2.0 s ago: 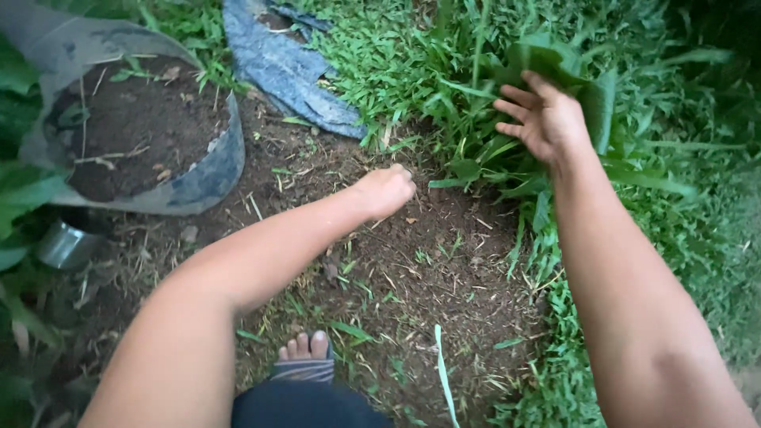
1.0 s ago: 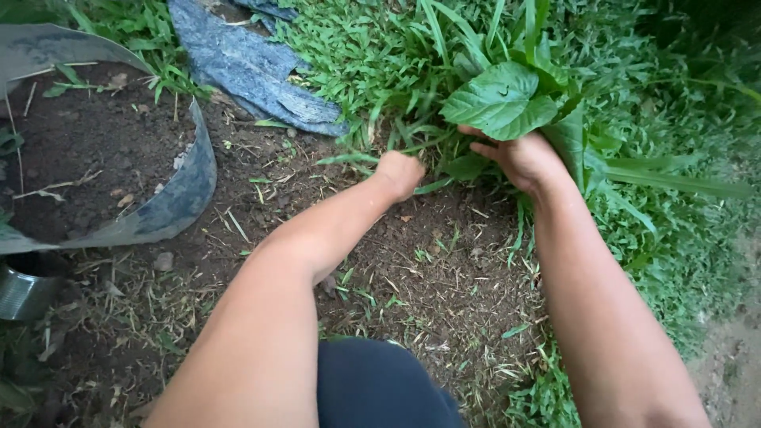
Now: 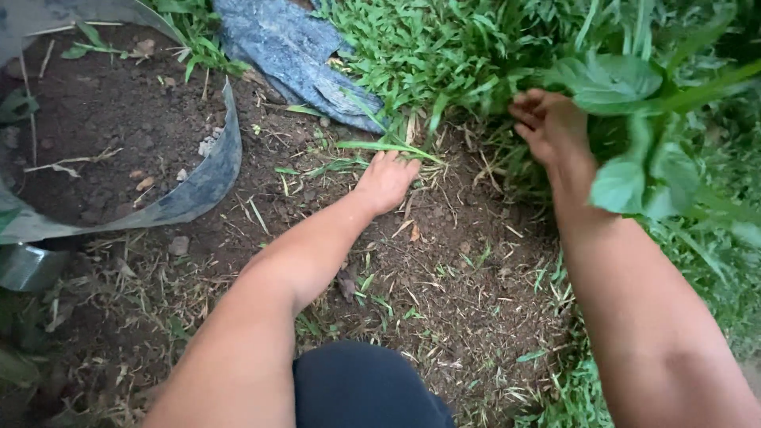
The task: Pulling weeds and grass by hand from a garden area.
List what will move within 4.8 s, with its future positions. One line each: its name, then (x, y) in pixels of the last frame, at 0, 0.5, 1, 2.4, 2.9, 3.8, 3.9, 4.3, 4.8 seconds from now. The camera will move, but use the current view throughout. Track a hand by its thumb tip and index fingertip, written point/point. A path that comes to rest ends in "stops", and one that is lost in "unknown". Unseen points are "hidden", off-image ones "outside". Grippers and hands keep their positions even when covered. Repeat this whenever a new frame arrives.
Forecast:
bunch of long grass weeds: (380, 149) (383, 154) (386, 172) (476, 303) (481, 288) (534, 323) (534, 324) (531, 317) (542, 293)
left hand: (403, 178)/(414, 164) (404, 184)/(419, 166) (418, 187)/(419, 181) (475, 199)/(475, 181) (507, 242)/(498, 245) (596, 164)/(594, 155) (578, 160)/(577, 153) (595, 281)/(612, 272) (580, 258)/(577, 245)
right hand: (500, 116)/(496, 112) (457, 202)/(461, 200) (495, 284)/(507, 278) (526, 255)/(507, 252) (516, 246)/(501, 247) (589, 277)/(577, 275) (587, 277)/(577, 273) (588, 279)/(575, 282) (584, 269)/(573, 261)

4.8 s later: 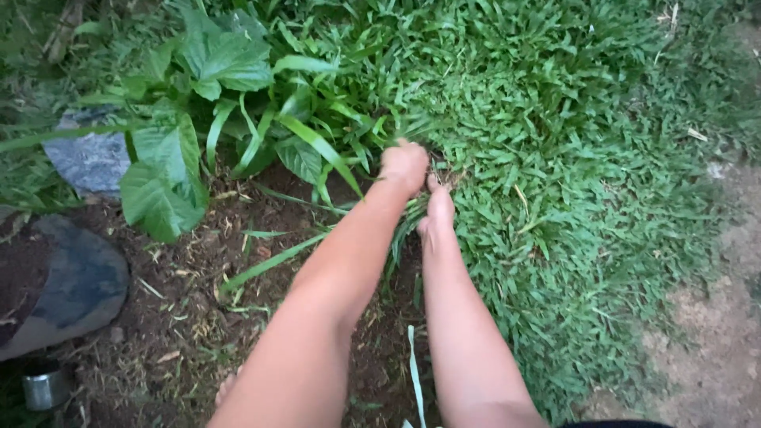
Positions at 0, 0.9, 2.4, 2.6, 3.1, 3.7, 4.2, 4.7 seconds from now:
bunch of long grass weeds: (413, 216) (379, 235) (381, 246) (375, 235) (393, 189) (396, 175) (430, 216) (414, 263)
left hand: (414, 169)/(408, 159) (341, 191)/(344, 184) (325, 218)/(283, 215) (319, 214)/(278, 213) (315, 214)/(278, 210) (313, 212)/(280, 206) (314, 213)/(282, 206) (318, 218)/(287, 210)
right hand: (433, 174)/(425, 173) (400, 176)/(388, 177) (381, 225)/(387, 224) (372, 240)/(389, 230) (378, 158)/(381, 134) (375, 126)/(386, 109) (418, 205)/(420, 202) (381, 267)/(385, 249)

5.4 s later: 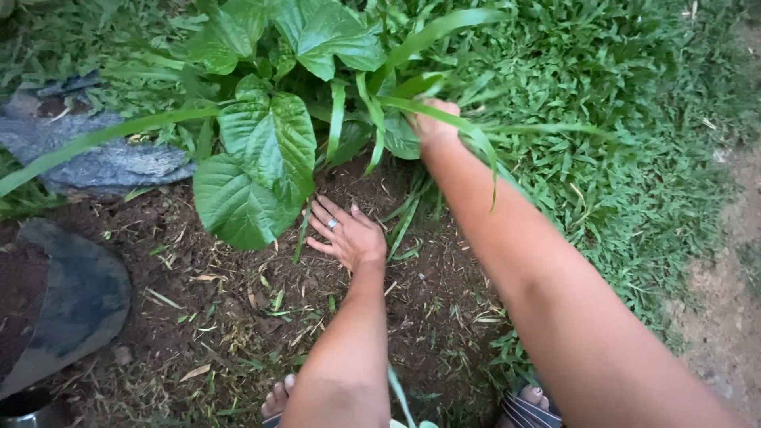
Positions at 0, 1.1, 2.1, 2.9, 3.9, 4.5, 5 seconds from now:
bunch of long grass weeds: (428, 166) (450, 213) (314, 326) outside hidden hidden hidden
left hand: (353, 206)/(317, 196) (367, 213)/(332, 198) (310, 304)/(299, 288) outside outside (229, 277)/(236, 264) (164, 170)/(174, 135)
right hand: (413, 113)/(416, 111) (446, 211)/(448, 151) (279, 264)/(264, 259) outside outside (276, 135)/(266, 102) (312, 101)/(305, 93)

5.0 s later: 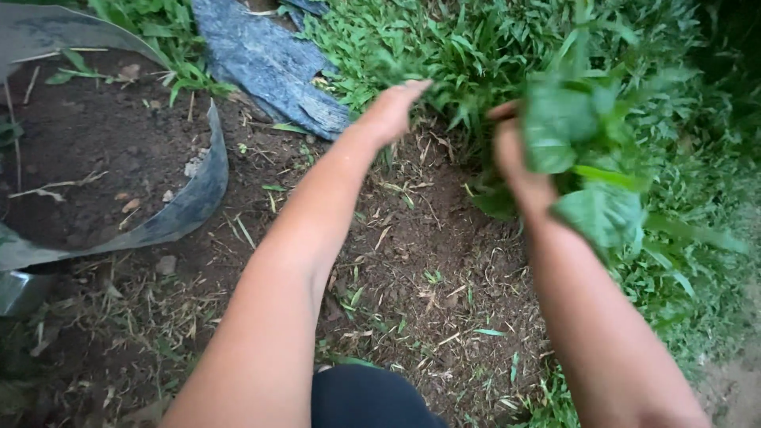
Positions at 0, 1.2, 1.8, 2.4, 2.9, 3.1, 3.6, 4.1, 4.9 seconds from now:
grass clump with pale roots: hidden (465, 173) (447, 158) (536, 149) (553, 147) (547, 142) stops
left hand: (417, 103)/(436, 84) (391, 147)/(409, 122) (450, 161)/(456, 152) (458, 139)/(467, 131) (454, 121)/(451, 115) (461, 119)/(454, 121) (454, 182)/(451, 173) (471, 111)/(466, 97) (458, 111)/(457, 110)
right hand: (531, 122)/(534, 114) (466, 201)/(472, 201) (487, 185)/(495, 174) (546, 142)/(557, 144) (558, 141)/(560, 142) (555, 139)/(559, 143) (548, 138)/(549, 137) (552, 135)/(553, 136) (554, 136)/(552, 147)

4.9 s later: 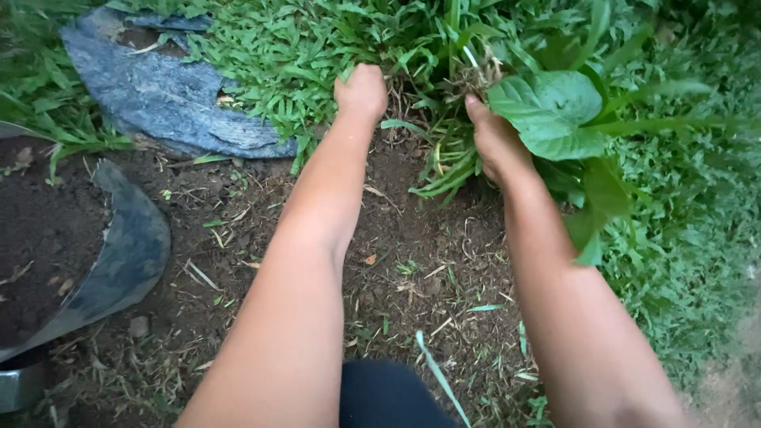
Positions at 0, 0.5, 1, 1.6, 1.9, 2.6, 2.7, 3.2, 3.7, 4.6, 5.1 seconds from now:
grass clump with pale roots: (471, 97) (472, 96) (468, 87) (469, 96) (463, 93) (455, 101) (440, 91) (257, 143) outside outside hidden
left hand: (372, 88)/(373, 86) (371, 84)/(371, 88) (376, 187)/(367, 184) (376, 88)/(385, 55) (384, 72)/(382, 63) (378, 150)/(375, 149) (370, 161)/(365, 161) (247, 195)/(260, 176) outside outside outside
right hand: (472, 98)/(481, 105) (470, 95)/(484, 97) (468, 99)/(478, 90) (466, 109)/(477, 97) (462, 101)/(469, 93) (456, 112)/(458, 105) (446, 115)/(446, 108) (268, 175)/(267, 150) outside outside outside

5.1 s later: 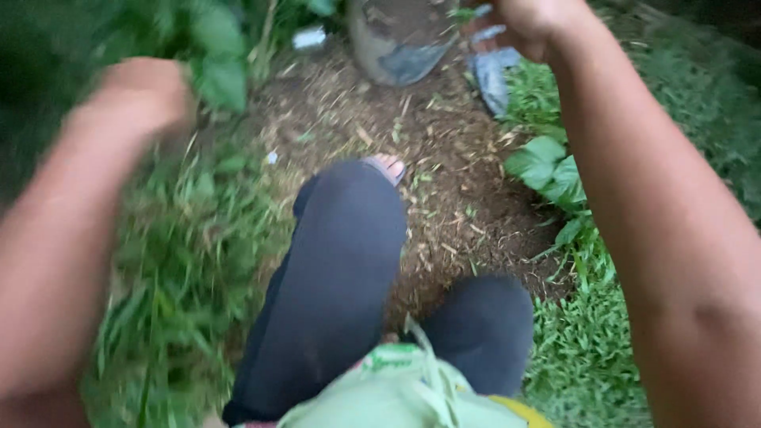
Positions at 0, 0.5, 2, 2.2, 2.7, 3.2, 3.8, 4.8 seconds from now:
small tuft of weeds with soil: hidden hidden (592, 157) (580, 181) (580, 142) (565, 152) (564, 170) (577, 147)
left hand: (184, 126)/(174, 111) (503, 88)/(504, 87) (597, 114)/(594, 120) (596, 85)/(594, 87) (580, 125)/(573, 130) (555, 141)/(552, 142) (593, 122)/(607, 102) (611, 88)/(597, 97)
right hand: outside (528, 97)/(532, 101) (599, 161)/(588, 168) (579, 180)/(571, 190) (596, 143)/(585, 145) (570, 158)/(563, 153) (591, 157)/(584, 168) (571, 149)/(567, 157)

